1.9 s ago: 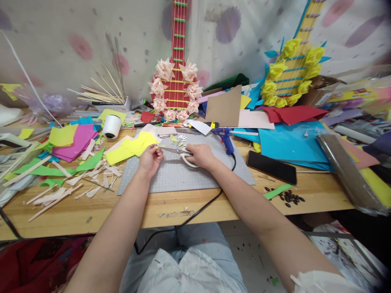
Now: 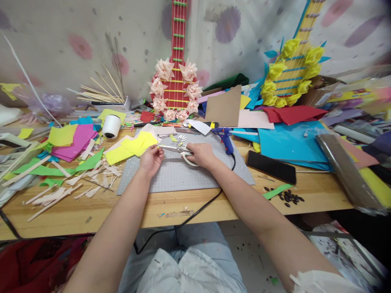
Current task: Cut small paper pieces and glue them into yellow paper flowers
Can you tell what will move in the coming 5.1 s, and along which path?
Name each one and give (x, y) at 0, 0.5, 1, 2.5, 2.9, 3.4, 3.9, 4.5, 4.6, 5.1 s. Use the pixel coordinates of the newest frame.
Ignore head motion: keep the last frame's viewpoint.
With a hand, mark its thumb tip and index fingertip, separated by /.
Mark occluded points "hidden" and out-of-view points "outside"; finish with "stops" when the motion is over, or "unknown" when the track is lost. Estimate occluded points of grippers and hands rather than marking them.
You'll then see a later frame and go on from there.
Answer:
white-handled scissors: (183, 152) (194, 141) (198, 139) (204, 134) stops
tiny yellow paper piece: (159, 146) (161, 147) (166, 149) (181, 141) (181, 143) (181, 140) hidden hidden hidden (176, 140)
left hand: (160, 148)/(157, 146) (161, 147)/(157, 146) (168, 150)/(160, 146) (184, 142)/(180, 138) (182, 145)/(174, 142) (185, 140)/(176, 136) (175, 138)/(170, 130) (180, 141)/(179, 134) (181, 144)/(180, 136) (176, 141)/(175, 133)
right hand: (183, 156)/(188, 152) (194, 145)/(198, 142) (200, 141)/(202, 134) (182, 150)/(183, 151) (185, 150)/(186, 150) (186, 148)/(187, 152) (186, 145)/(185, 142) (195, 146)/(194, 140) (197, 144)/(197, 138) (195, 147)/(191, 142)

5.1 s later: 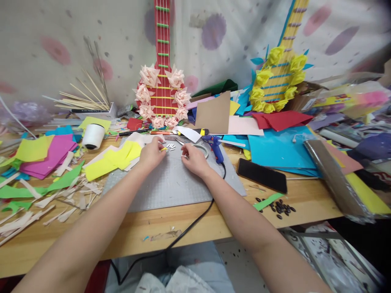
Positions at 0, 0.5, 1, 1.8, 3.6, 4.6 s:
tiny yellow paper piece: (164, 150) (166, 153) (177, 149) (180, 146) hidden hidden
left hand: (164, 151)/(163, 143) (167, 157)/(163, 138) (154, 156)/(153, 141) (144, 144)/(144, 142) (107, 150)/(108, 154) (125, 158)/(124, 152)
right hand: (184, 157)/(180, 151) (169, 154)/(169, 149) (177, 148)/(178, 148) (179, 148)/(179, 148) (185, 149)/(186, 151) (184, 152)/(183, 154)

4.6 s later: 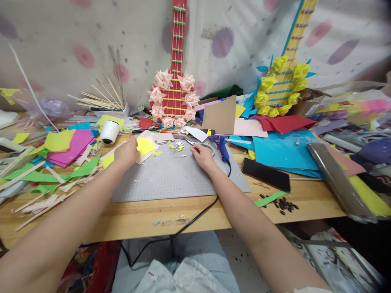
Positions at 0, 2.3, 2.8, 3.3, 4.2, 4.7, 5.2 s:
yellow paper strip: hidden (141, 145) (166, 152) (164, 151) (171, 158) (171, 149) (156, 150)
left hand: (137, 153)/(136, 147) (143, 143)/(136, 138) (165, 150)/(164, 149) (163, 149)/(161, 149) (170, 158)/(170, 155) (173, 150)/(169, 146) (162, 149)/(158, 147)
right hand: (192, 149)/(190, 151) (184, 158)/(180, 157) (178, 153)/(180, 152) (172, 157)/(175, 158) (178, 153)/(180, 144) (180, 148)/(182, 143) (203, 152)/(201, 147)

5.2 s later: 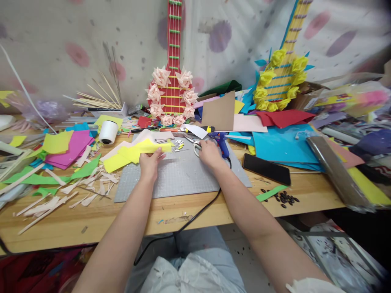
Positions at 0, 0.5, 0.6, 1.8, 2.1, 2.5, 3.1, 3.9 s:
white-handled scissors: (197, 144) (195, 139) (194, 139) (189, 157) (189, 158) (187, 160) stops
right hand: (204, 149)/(201, 144) (196, 147)/(198, 140) (192, 147)/(195, 143) (190, 151)/(190, 166) (189, 151)/(186, 170) (190, 153)/(185, 172) (189, 151)/(184, 171) (188, 154)/(184, 168)

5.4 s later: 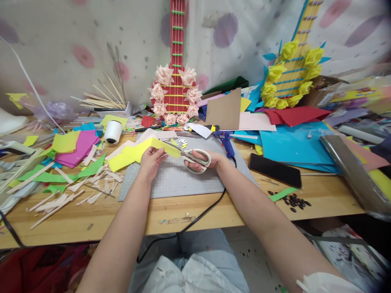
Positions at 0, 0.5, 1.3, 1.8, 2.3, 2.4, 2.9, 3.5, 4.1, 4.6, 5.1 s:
white-handled scissors: (186, 155) (190, 157) (189, 153) (194, 137) (188, 131) stops
yellow paper strip: (167, 148) (167, 149) (174, 153) (138, 146) (134, 145) (135, 146) (129, 147) (131, 153) stops
thin pale paper sliver: hidden hidden hidden hidden hidden hidden (180, 153) (180, 153) (180, 153) (185, 156) (194, 147)
left hand: (166, 149)/(161, 147) (166, 149)/(162, 147) (174, 153)/(169, 149) (140, 145)/(132, 146) (135, 149)/(130, 146) (136, 150)/(132, 147) (133, 149)/(119, 141) (146, 145)/(147, 148) (158, 148)/(159, 149) (172, 152)/(170, 160) (171, 153)/(169, 160)
right hand: (189, 150)/(186, 166) (192, 151)/(190, 169) (188, 147)/(185, 160) (192, 143)/(197, 143) (193, 134)/(191, 130) (193, 133)/(191, 130) (189, 152)/(183, 150) (191, 151)/(188, 150) (196, 156)/(190, 150) (197, 157)/(191, 152) (202, 156)/(198, 147)

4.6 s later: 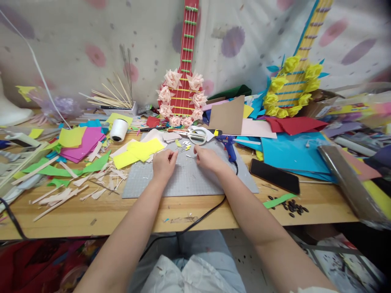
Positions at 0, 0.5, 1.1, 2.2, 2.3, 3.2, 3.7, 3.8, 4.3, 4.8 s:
blue hot glue gun: (229, 144) (229, 144) (229, 144) (229, 142) (227, 143) (200, 152) stops
thin pale paper sliver: (191, 156) (200, 149) (185, 154) (174, 148) (175, 149) (177, 153) stops
left hand: (177, 152)/(174, 160) (176, 153)/(173, 160) (181, 156)/(182, 156) (174, 152)/(176, 155) (174, 153)/(176, 155) (177, 155)/(177, 158) stops
right hand: (200, 159)/(194, 153) (205, 158)/(201, 150) (184, 156)/(189, 152) (222, 146)/(225, 147) unknown

